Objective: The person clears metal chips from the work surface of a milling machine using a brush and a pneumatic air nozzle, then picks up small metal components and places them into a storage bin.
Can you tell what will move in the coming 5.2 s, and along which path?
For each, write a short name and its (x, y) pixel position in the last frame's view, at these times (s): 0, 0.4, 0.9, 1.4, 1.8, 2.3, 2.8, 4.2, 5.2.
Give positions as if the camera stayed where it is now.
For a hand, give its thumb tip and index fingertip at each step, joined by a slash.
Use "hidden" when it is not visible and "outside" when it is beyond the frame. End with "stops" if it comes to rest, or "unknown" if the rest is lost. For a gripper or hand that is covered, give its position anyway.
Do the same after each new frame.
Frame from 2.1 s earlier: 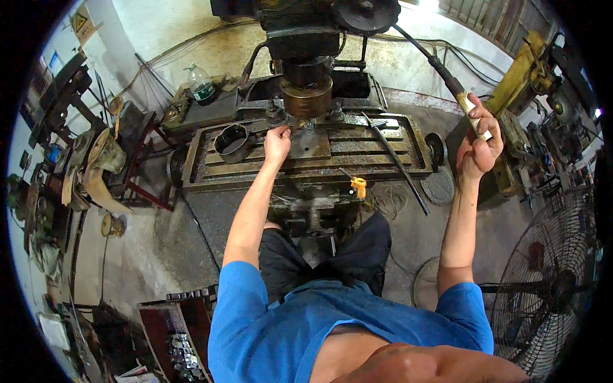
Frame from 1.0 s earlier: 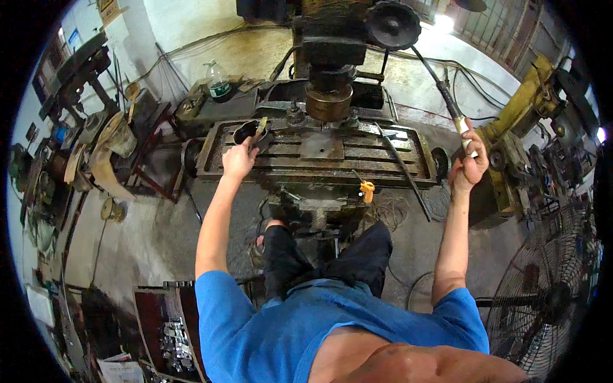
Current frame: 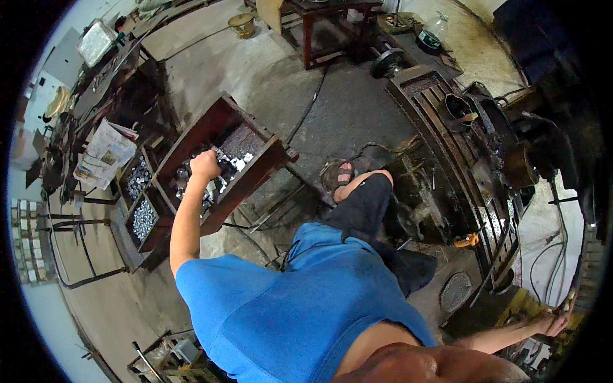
yellow air blow gun: (467, 240) (467, 240) (467, 240) (481, 249) (391, 198) (438, 217) (491, 203) (451, 230) (468, 240)
small square metal block: hidden hidden (215, 116) (324, 101) (350, 132) (336, 141) (336, 147) (416, 123) (485, 170)
left hand: (215, 166)/(211, 158) (219, 170)/(213, 163) (219, 126)/(217, 120) (322, 109)/(319, 93) (346, 133)/(346, 123) (332, 133)/(334, 133) (336, 127)/(335, 136) (426, 116)/(428, 116) (483, 174)/(487, 168)

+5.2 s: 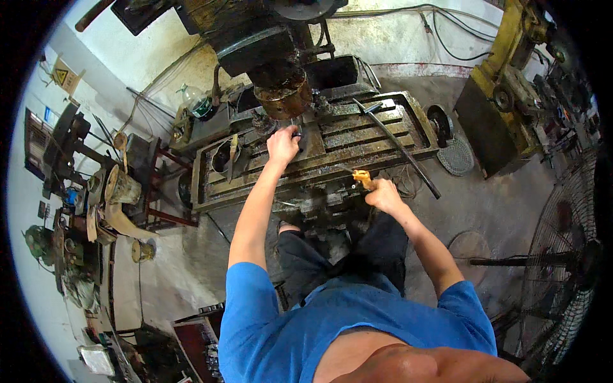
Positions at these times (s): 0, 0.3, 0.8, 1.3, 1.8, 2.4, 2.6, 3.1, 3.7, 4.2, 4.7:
long feed lever with pale grip: hidden hidden outside (407, 35) (410, 52) (420, 62) (412, 64) (423, 50) (396, 43) outside outside
small square metal block: hidden hidden hidden hidden hidden hidden hidden hidden (165, 303) (184, 248) (194, 253)
left hand: (299, 138)/(295, 129) (302, 133)/(296, 127) (302, 130)/(291, 127) (302, 131)/(291, 133) (260, 176)/(256, 165) (204, 343)/(197, 342) (214, 348)/(207, 346) (217, 348)/(215, 345) (160, 309)/(162, 303) (177, 249)/(181, 247) (185, 252)/(188, 248)
right hand: (372, 196)/(372, 189) (391, 192)/(385, 178) (525, 10)/outside (489, 98)/(486, 90) (475, 111)/(469, 103) (476, 91)/(467, 76) (472, 92)/(462, 81) (475, 73)/(469, 59) (487, 81)/(481, 74) outside (384, 182)/(383, 178)

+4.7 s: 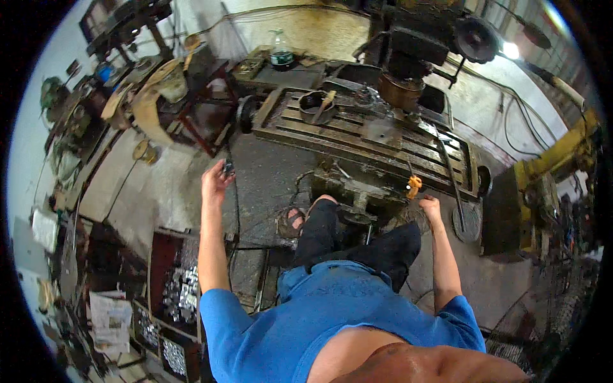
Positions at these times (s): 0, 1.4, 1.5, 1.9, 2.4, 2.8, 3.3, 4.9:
yellow air blow gun: (414, 185) (312, 204) (365, 172) (398, 135) (421, 197) (444, 172) (415, 186) (417, 183)
long feed lever with pale grip: (550, 79) (550, 79) (550, 79) hidden hidden hidden hidden (526, 108)
small square metal block: (228, 169) (250, 188) (248, 187) (303, 165) (368, 140) (384, 128) (382, 128) (379, 115)
left hand: (219, 162)/(224, 162) (258, 194)/(252, 181) (257, 191)/(251, 182) (306, 172)/(304, 159) (364, 143)/(370, 136) (372, 136)/(384, 132) (381, 132)/(380, 125) (382, 121)/(372, 118)
right hand: (422, 200)/(421, 198) (337, 218)/(342, 210) (373, 200)/(380, 195) (400, 152)/(404, 150) (427, 219)/(427, 214) (442, 186)/(436, 168) (416, 205)/(418, 197) (536, 166)/(535, 156)

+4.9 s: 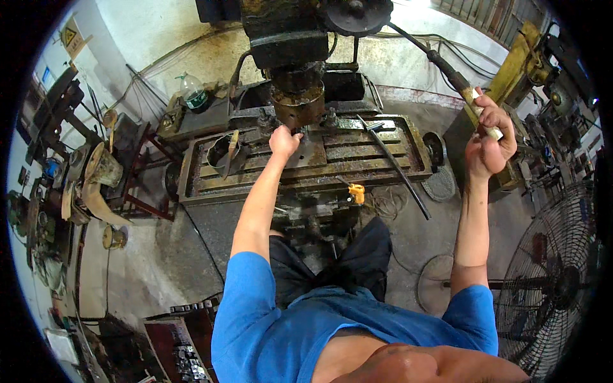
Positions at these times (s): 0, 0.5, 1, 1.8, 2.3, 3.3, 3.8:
small wooden-handled brush: (231, 153) (230, 150) (278, 133) (291, 141) (287, 146) (300, 139) (295, 134)
long feed lever with pale grip: (454, 78) (453, 75) (454, 76) (444, 87) (436, 89) (460, 67) (468, 17)
left hand: (301, 136)/(289, 137) (233, 163)/(222, 149) (271, 138)/(271, 137) (277, 149)/(278, 147) (276, 155)/(277, 152) (288, 148)/(288, 144) (289, 140)/(288, 136)
right hand: (490, 137)/(485, 122) (486, 133)/(485, 115) (488, 135)/(487, 119) (473, 150)/(472, 138) (463, 152)/(461, 145) (504, 114)/(496, 107) (525, 33)/(516, 25)

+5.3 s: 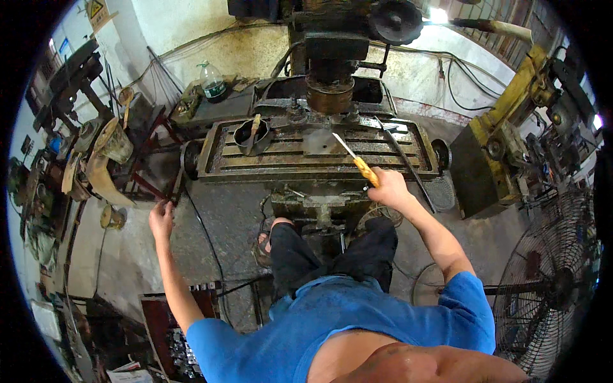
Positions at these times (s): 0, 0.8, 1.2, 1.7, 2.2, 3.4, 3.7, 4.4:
yellow air blow gun: (365, 170) (322, 181) (271, 256) (285, 241) (285, 244) (293, 251) (260, 269) (265, 257)
small square metal block: (166, 205) (200, 231) (225, 252) (185, 330) hidden hidden hidden hidden
small square metal block: hidden hidden hidden hidden hidden (180, 325) (171, 286) (216, 244)
left hand: (169, 204)/(166, 201) (203, 236)/(199, 223) (218, 245)/(219, 237) (189, 332)/(179, 325) (198, 339)/(193, 337) (186, 327)/(178, 321) (167, 290)/(165, 284) (208, 243)/(213, 245)
right hand: (374, 189)/(374, 176) (340, 196)/(343, 187) (295, 257)/(295, 248) (308, 243)/(301, 234) (308, 246)/(301, 236) (315, 254)/(302, 241) (285, 271)/(273, 261) (294, 268)/(292, 257)

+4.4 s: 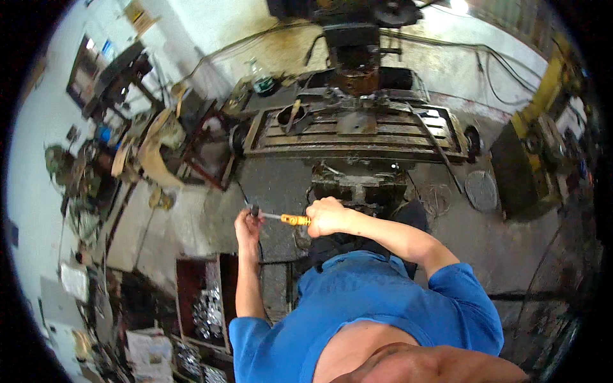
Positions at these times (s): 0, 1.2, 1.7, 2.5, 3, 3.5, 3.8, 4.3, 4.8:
yellow air blow gun: (295, 220) (408, 152) (401, 163) stops
long feed lever with pale grip: hidden hidden hidden (470, 33) (472, 46) (471, 52) (473, 51) (471, 58) (467, 61)
small square metal block: (254, 211) (346, 122) (360, 114) (358, 111) (355, 111) (355, 111) (354, 110) (356, 110) hidden
left hand: (247, 209)/(251, 212) (347, 127)/(345, 120) (358, 117)/(357, 113) (360, 115)/(353, 111) (358, 114)/(347, 113) (359, 115)/(348, 114) (358, 114)/(348, 113) (359, 114)/(348, 113) (334, 126)/(332, 119)
right hand: (319, 232)/(320, 223) (410, 162)/(407, 159) (413, 181)/(413, 175) (519, 68)/(513, 53) (503, 86)/(505, 81) (500, 86)/(503, 84) (499, 81)/(502, 82) (496, 98)/(499, 97) (492, 103)/(493, 98)

